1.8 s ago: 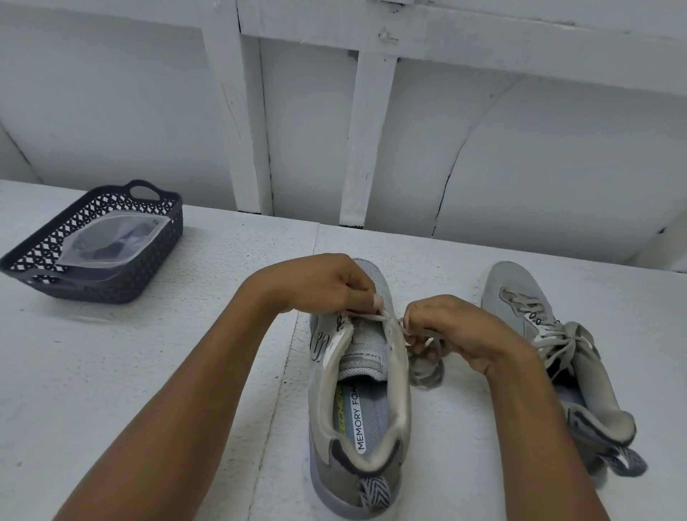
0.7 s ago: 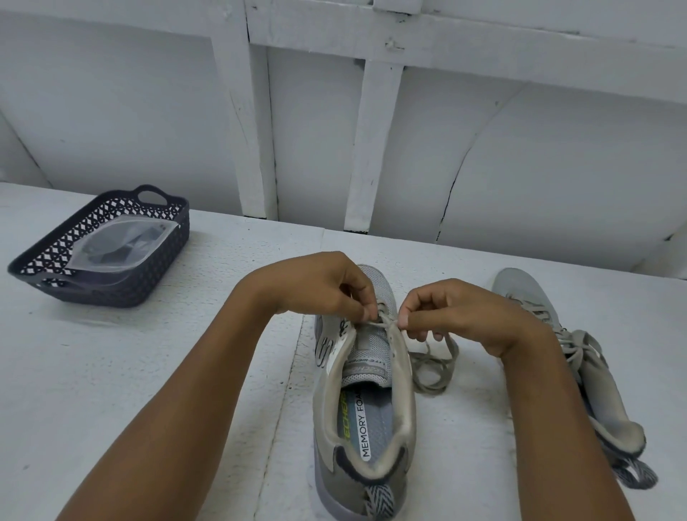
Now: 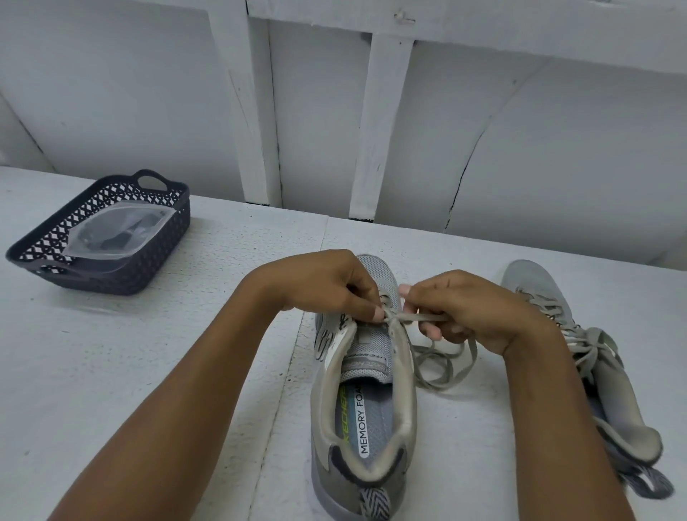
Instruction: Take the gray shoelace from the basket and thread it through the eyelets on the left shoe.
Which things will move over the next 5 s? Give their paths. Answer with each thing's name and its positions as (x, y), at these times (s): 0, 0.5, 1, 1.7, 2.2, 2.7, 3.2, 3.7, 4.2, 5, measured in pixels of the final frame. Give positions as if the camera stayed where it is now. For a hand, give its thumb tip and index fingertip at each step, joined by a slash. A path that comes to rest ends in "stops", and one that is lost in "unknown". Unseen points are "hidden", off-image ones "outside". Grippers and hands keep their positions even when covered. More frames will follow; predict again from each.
gray shoelace: (406, 322) (406, 322) (406, 326) (409, 325) (405, 315) (415, 320) (402, 309) (389, 308) (385, 309) (353, 308)
left hand: (382, 314)/(380, 319) (381, 317)/(378, 318) (379, 311)/(379, 315) (374, 305)/(378, 307) (397, 264)/(400, 273) (400, 257)/(374, 274) (413, 244)/(412, 262) (350, 254)/(342, 258) (371, 309)/(336, 326) (332, 309)/(339, 325)
right hand: (396, 289)/(404, 323) (392, 305)/(404, 334) (399, 311)/(399, 325) (393, 298)/(397, 311) (409, 244)/(421, 279) (480, 206)/(487, 242) (426, 232)/(432, 269) (451, 214)/(473, 249) (386, 289)/(389, 288) (359, 320)/(369, 319)

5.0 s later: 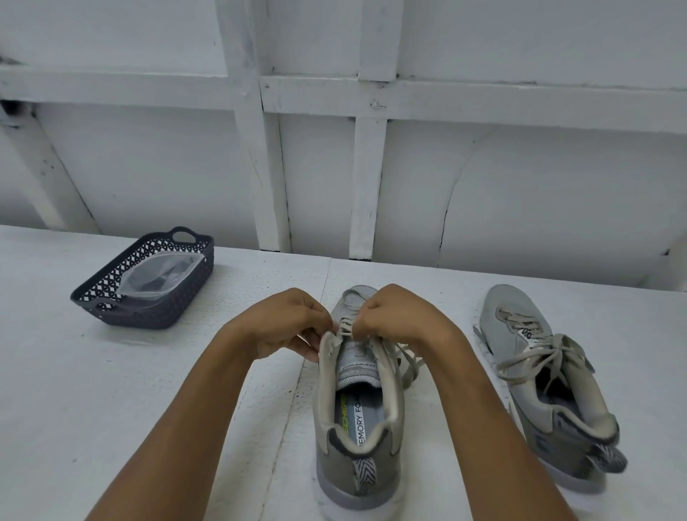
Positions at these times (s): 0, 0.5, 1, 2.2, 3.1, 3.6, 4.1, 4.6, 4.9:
gray shoelace: (350, 327) (345, 326) (342, 323) (352, 323) (349, 329) (340, 327) (330, 331) (342, 327) (322, 330)
left hand: (332, 329)/(338, 342) (332, 328)/(336, 343) (332, 327)/(333, 344) (311, 298)/(314, 310) (311, 295)/(304, 314) (326, 327)/(339, 325) (325, 330)/(319, 343) (309, 308)/(296, 330) (287, 254)/(265, 282)
right hand: (355, 336)/(364, 337) (354, 337)/(370, 326) (342, 333)/(354, 333) (369, 327)/(392, 338) (382, 323)/(395, 339) (356, 335)/(351, 334) (341, 329)/(359, 328) (368, 309)/(375, 308) (319, 276)/(310, 277)

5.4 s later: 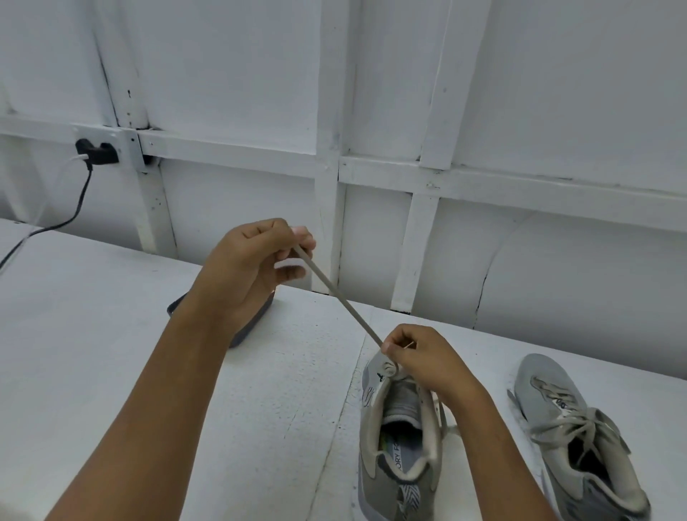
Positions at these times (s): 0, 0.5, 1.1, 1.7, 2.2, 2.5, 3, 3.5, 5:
gray shoelace: (378, 344) (394, 361) (421, 379) (426, 388) (419, 376) (423, 380) (424, 384) (434, 393) (441, 364)
left hand: (301, 232)/(285, 256) (339, 249)/(349, 241) (410, 371)/(408, 374) (419, 377)/(416, 384) (397, 385)/(407, 354) (394, 383)/(402, 345) (392, 382)/(395, 342) (415, 378)/(418, 376) (469, 311)/(464, 330)
right hand: (387, 344)/(383, 352) (406, 350)/(406, 353) (438, 395)/(436, 403) (438, 397)/(430, 395) (471, 361)/(475, 357) (438, 393)/(442, 407) (453, 371)/(462, 381) (429, 388)/(427, 384) (494, 287)/(497, 318)

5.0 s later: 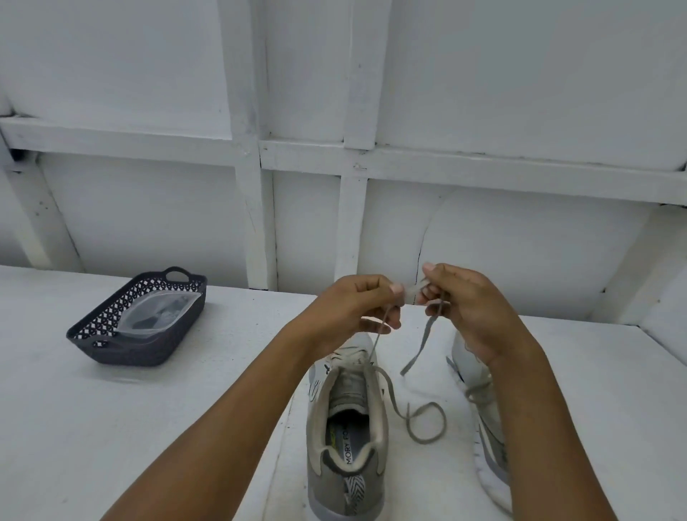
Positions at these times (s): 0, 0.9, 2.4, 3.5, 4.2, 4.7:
gray shoelace: (380, 346) (367, 358) (334, 359) (328, 358) (326, 356) (326, 349)
left hand: (402, 289)/(399, 309) (334, 325)/(317, 324) (319, 371)/(320, 383) (312, 369)/(317, 383) (305, 370)/(310, 379) (314, 358)/(314, 376)
right hand: (423, 263)/(427, 293) (403, 279)/(424, 296) (349, 356)/(347, 363) (337, 362)/(336, 371) (334, 362)/(345, 368) (329, 349)/(340, 362)

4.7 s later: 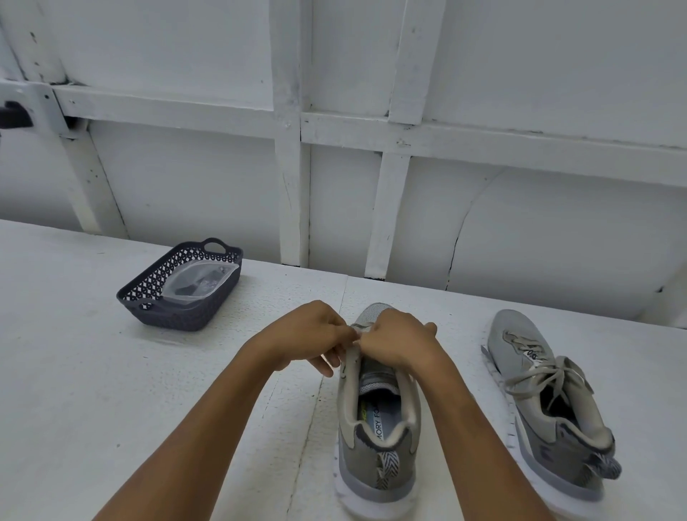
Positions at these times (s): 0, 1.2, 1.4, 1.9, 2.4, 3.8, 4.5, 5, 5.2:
gray shoelace: (361, 329) (357, 338) (356, 337) (377, 340) (378, 343) (362, 341) stops
left hand: (348, 336)/(347, 353) (345, 335)/(352, 340) (327, 304)/(332, 312) (347, 336)/(347, 343) (348, 355)/(350, 359) (353, 349)/(363, 346) (354, 339)/(358, 348) (354, 339)/(355, 346) (344, 348)/(336, 351)
right hand: (364, 329)/(374, 342) (371, 355)/(364, 343) (368, 356)/(363, 338) (388, 354)/(410, 344) (400, 357)/(408, 351) (369, 347)/(369, 354) (369, 349)/(366, 354) (371, 346)/(367, 352) (359, 342)/(371, 350)

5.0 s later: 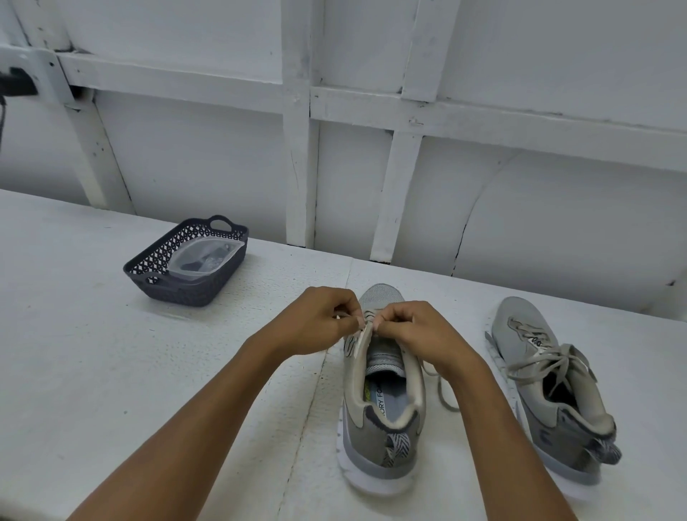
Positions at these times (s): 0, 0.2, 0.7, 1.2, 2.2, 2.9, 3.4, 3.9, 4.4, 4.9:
gray shoelace: (367, 318) (362, 318) (369, 321) (372, 323) (373, 324) (389, 324) (383, 325) (403, 336) (409, 338) (396, 328)
left hand: (358, 320)/(359, 326) (348, 328)/(340, 330) (348, 327)/(340, 334) (327, 342)/(330, 335) (329, 300)/(332, 297) (385, 300)/(383, 302) (368, 310)/(369, 314) (399, 327)/(399, 329) (390, 331)/(401, 315) (376, 316)/(375, 287)
right hand: (374, 327)/(371, 333) (363, 322)/(374, 330) (382, 316)/(387, 321) (387, 336)/(406, 340) (411, 340)/(416, 348) (413, 338)/(413, 348) (409, 337)/(411, 346) (411, 336)/(411, 345) (424, 337)/(419, 337) (415, 334)/(423, 355)

